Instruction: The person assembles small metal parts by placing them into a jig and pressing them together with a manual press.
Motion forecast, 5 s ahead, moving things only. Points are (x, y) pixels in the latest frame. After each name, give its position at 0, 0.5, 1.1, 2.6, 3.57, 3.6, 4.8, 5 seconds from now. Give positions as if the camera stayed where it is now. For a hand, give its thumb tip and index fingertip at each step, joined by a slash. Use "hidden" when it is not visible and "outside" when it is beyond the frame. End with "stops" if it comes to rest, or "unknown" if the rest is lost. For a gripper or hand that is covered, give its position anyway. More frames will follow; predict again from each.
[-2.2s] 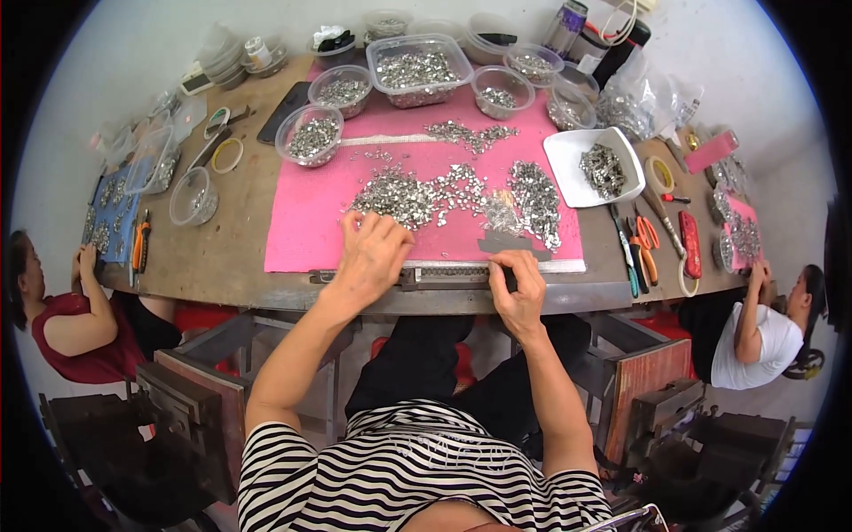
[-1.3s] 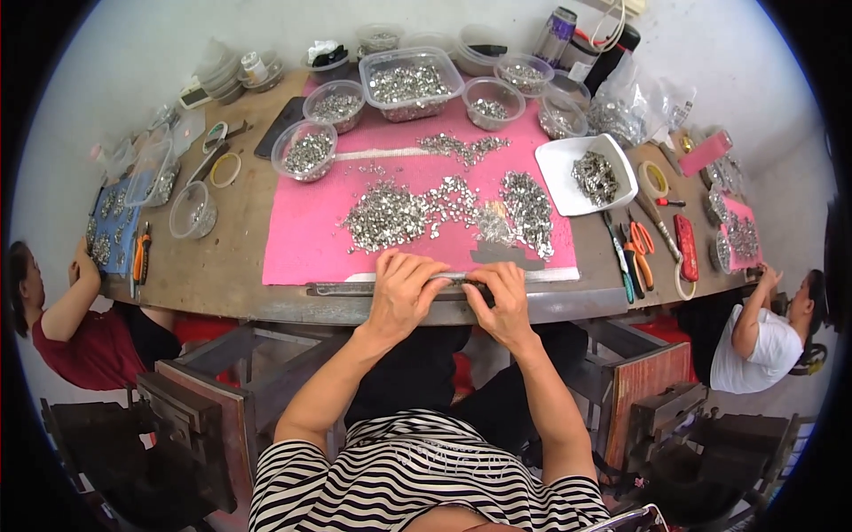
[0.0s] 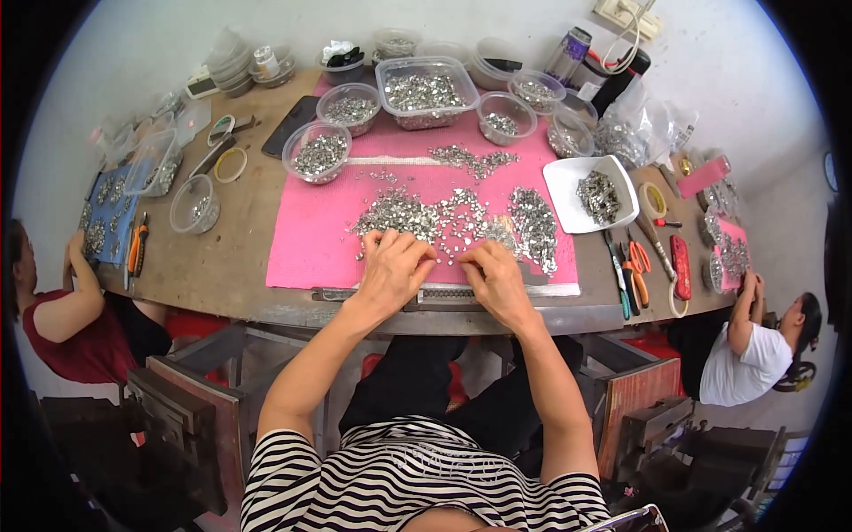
left hand: (431, 262)/(430, 256) (435, 274)/(434, 269) (435, 286)/(435, 279) (421, 295)/(419, 289) (440, 247)/(437, 242) (441, 246)/(438, 241) (429, 292)/(426, 289) (429, 291)/(427, 289)
right hand: (469, 263)/(465, 258) (453, 269)/(456, 263) (452, 295)/(454, 288) (447, 251)/(451, 247) (459, 246)/(465, 244) (458, 246)/(464, 243) (469, 255)/(470, 251) (460, 250)/(466, 248)

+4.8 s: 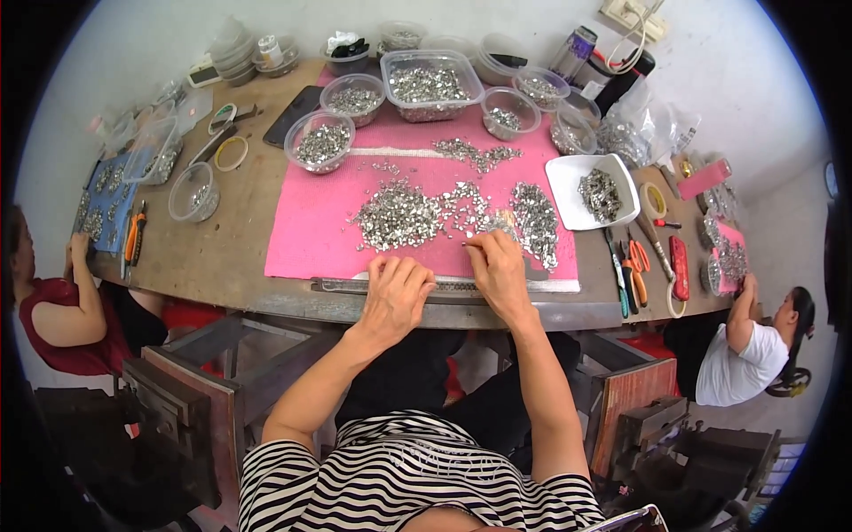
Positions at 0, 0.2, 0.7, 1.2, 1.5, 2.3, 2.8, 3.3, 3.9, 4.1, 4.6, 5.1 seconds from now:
long hinged metal jig: (439, 287) (439, 287) (438, 285) (432, 290) (432, 290) (460, 294) (464, 291) (459, 292) (432, 287) (432, 287) (472, 294) (458, 288)
left hand: (430, 284)/(427, 281) (430, 283)/(428, 281) (430, 273)/(429, 268) (442, 235)/(445, 226) (445, 242)/(444, 239) (457, 290)/(456, 282) (457, 289)/(458, 281) (456, 285)/(457, 277) (450, 224)/(448, 218) (451, 227)/(450, 221) (467, 289)/(467, 280) (450, 282)/(454, 274)
right hand: (471, 249)/(471, 244) (462, 243)/(468, 241) (464, 282)/(464, 280) (465, 281)/(464, 277) (470, 236)/(473, 232) (472, 285)/(475, 281) (464, 235)/(471, 233) (476, 288)/(478, 282) (476, 238)/(481, 232) (475, 233)/(481, 230) (483, 285)/(484, 280) (471, 227)/(474, 224)

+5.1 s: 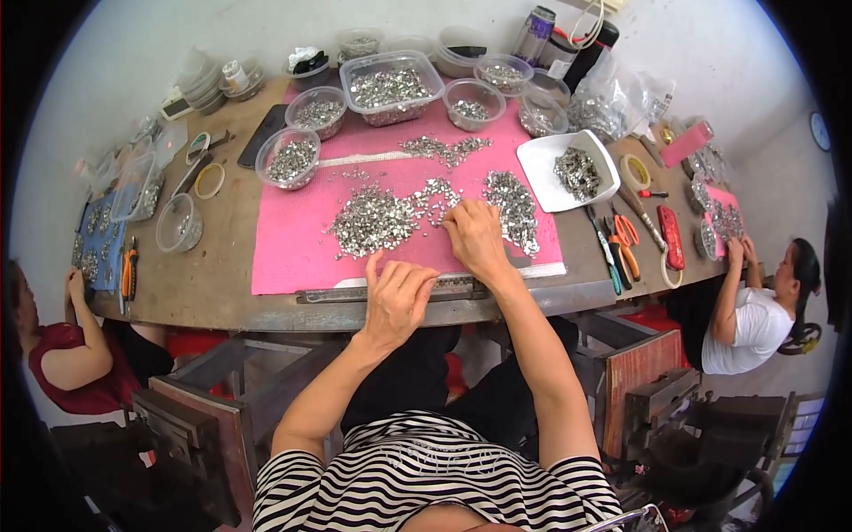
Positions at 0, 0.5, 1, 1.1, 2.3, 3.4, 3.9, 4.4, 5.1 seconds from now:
long hinged metal jig: (439, 286) (455, 289) (417, 288) (410, 290) (442, 294) (439, 291) (439, 291) (439, 291) (453, 294)
left hand: (430, 281)/(433, 272) (453, 283)/(450, 277) (366, 296)/(354, 283) (326, 309)/(311, 285) (437, 303)/(440, 286) (394, 149)/(392, 148) (420, 258)/(416, 254) (427, 261)/(426, 256) (452, 287)/(453, 282)
right hand: (447, 223)/(450, 220) (468, 277)/(470, 276) (471, 276)/(471, 271) (474, 272)/(476, 267) (495, 263)/(493, 256) (472, 155)/(473, 153) (479, 259)/(481, 257) (469, 291)/(473, 286) (489, 284)/(484, 279)

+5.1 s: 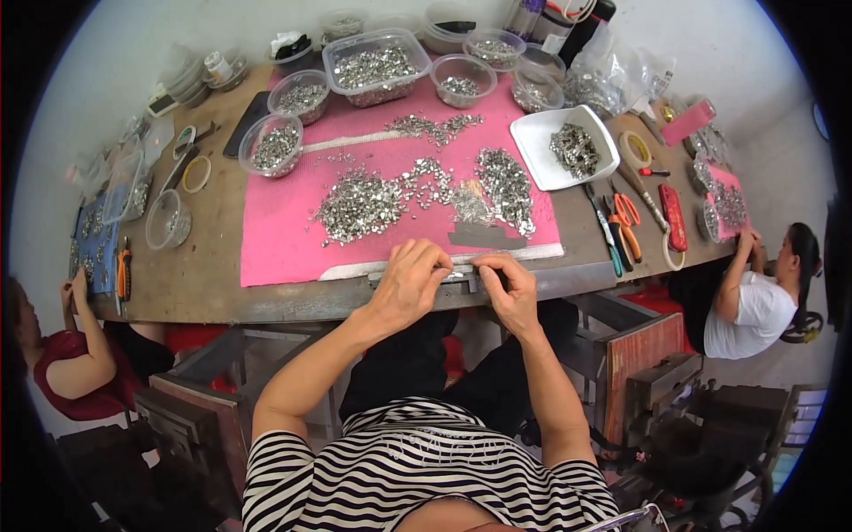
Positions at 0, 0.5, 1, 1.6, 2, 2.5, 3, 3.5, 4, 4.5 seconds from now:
long hinged metal jig: (445, 278) (447, 280) (421, 277) (421, 277) (421, 277) (421, 277) (421, 277) (425, 276) (433, 278) (445, 275)
left hand: (444, 271)/(444, 266) (443, 283)/(444, 269) (403, 166)/(403, 158) (398, 140)/(396, 134) (392, 135)/(392, 133) (397, 223)/(401, 222) (414, 233)/(413, 229) (415, 259)/(416, 254) (433, 272)/(432, 267) (435, 276)/(435, 269)
right hand: (483, 266)/(478, 261) (480, 264)/(478, 260) (440, 149)/(439, 148) (422, 145)/(422, 140) (416, 144)/(418, 139) (421, 159)/(424, 155) (457, 268)/(459, 268) (449, 271)/(453, 268) (448, 274)/(450, 269) (477, 263)/(474, 257)

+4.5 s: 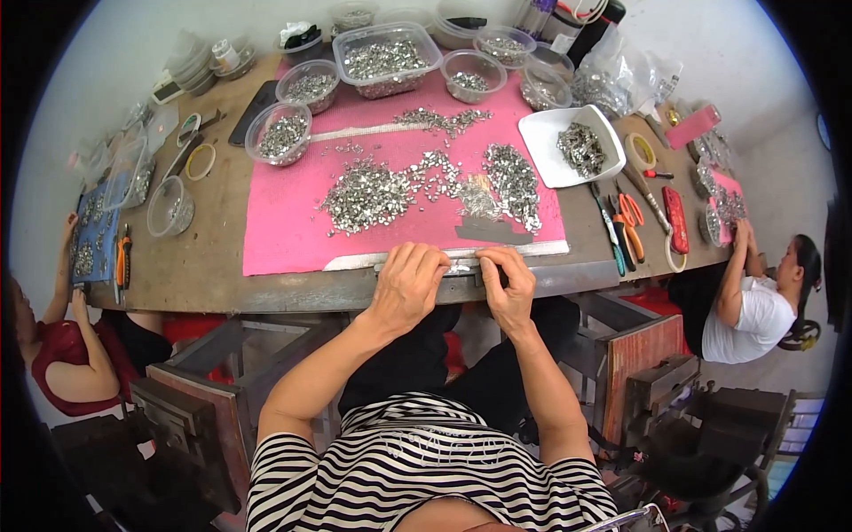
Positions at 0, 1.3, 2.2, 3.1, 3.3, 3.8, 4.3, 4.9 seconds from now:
long hinged metal jig: (453, 269) (430, 267) (430, 267) (441, 271) (441, 270) (450, 268) (434, 269) (448, 270)
left hand: (442, 269)/(443, 262) (459, 225)/(459, 218) (430, 234)/(442, 232) (436, 265)/(440, 249) (440, 268)/(445, 250) (441, 268)/(452, 253) (443, 280)/(464, 263) (439, 279)/(444, 266)
right hand: (484, 258)/(482, 252) (476, 221)/(475, 216) (473, 236)/(477, 237) (480, 235)/(486, 229) (489, 235)/(491, 228) (475, 263)/(476, 259) (467, 267)/(468, 263) (465, 271)/(463, 265)

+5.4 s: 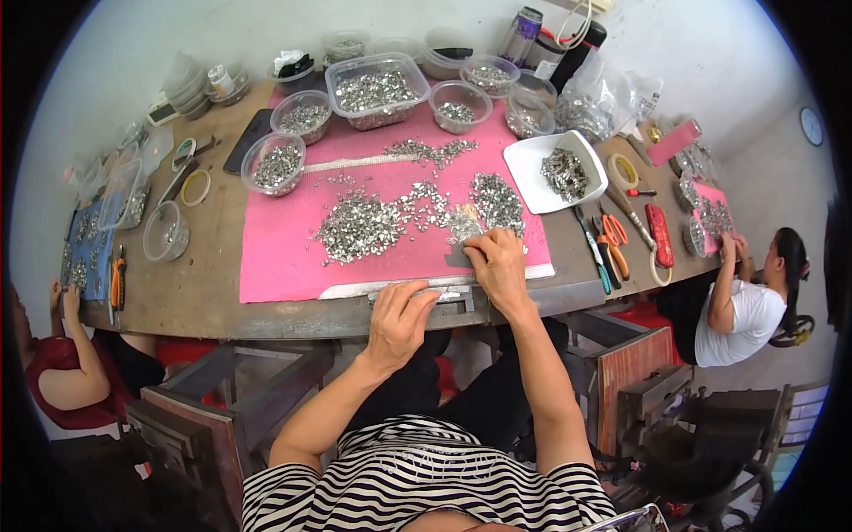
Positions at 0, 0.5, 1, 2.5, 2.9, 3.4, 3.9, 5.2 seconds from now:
long hinged metal jig: (439, 295) (436, 296) (436, 296) (412, 298) (412, 298) (412, 298) (412, 298) (387, 300)
right hand: (470, 248)/(471, 242) (458, 281)/(461, 278) (457, 290)/(458, 288) (376, 199)/(375, 198) (437, 248)/(435, 244) (420, 264)/(420, 257) (440, 258)/(438, 254) (409, 296)/(409, 291)

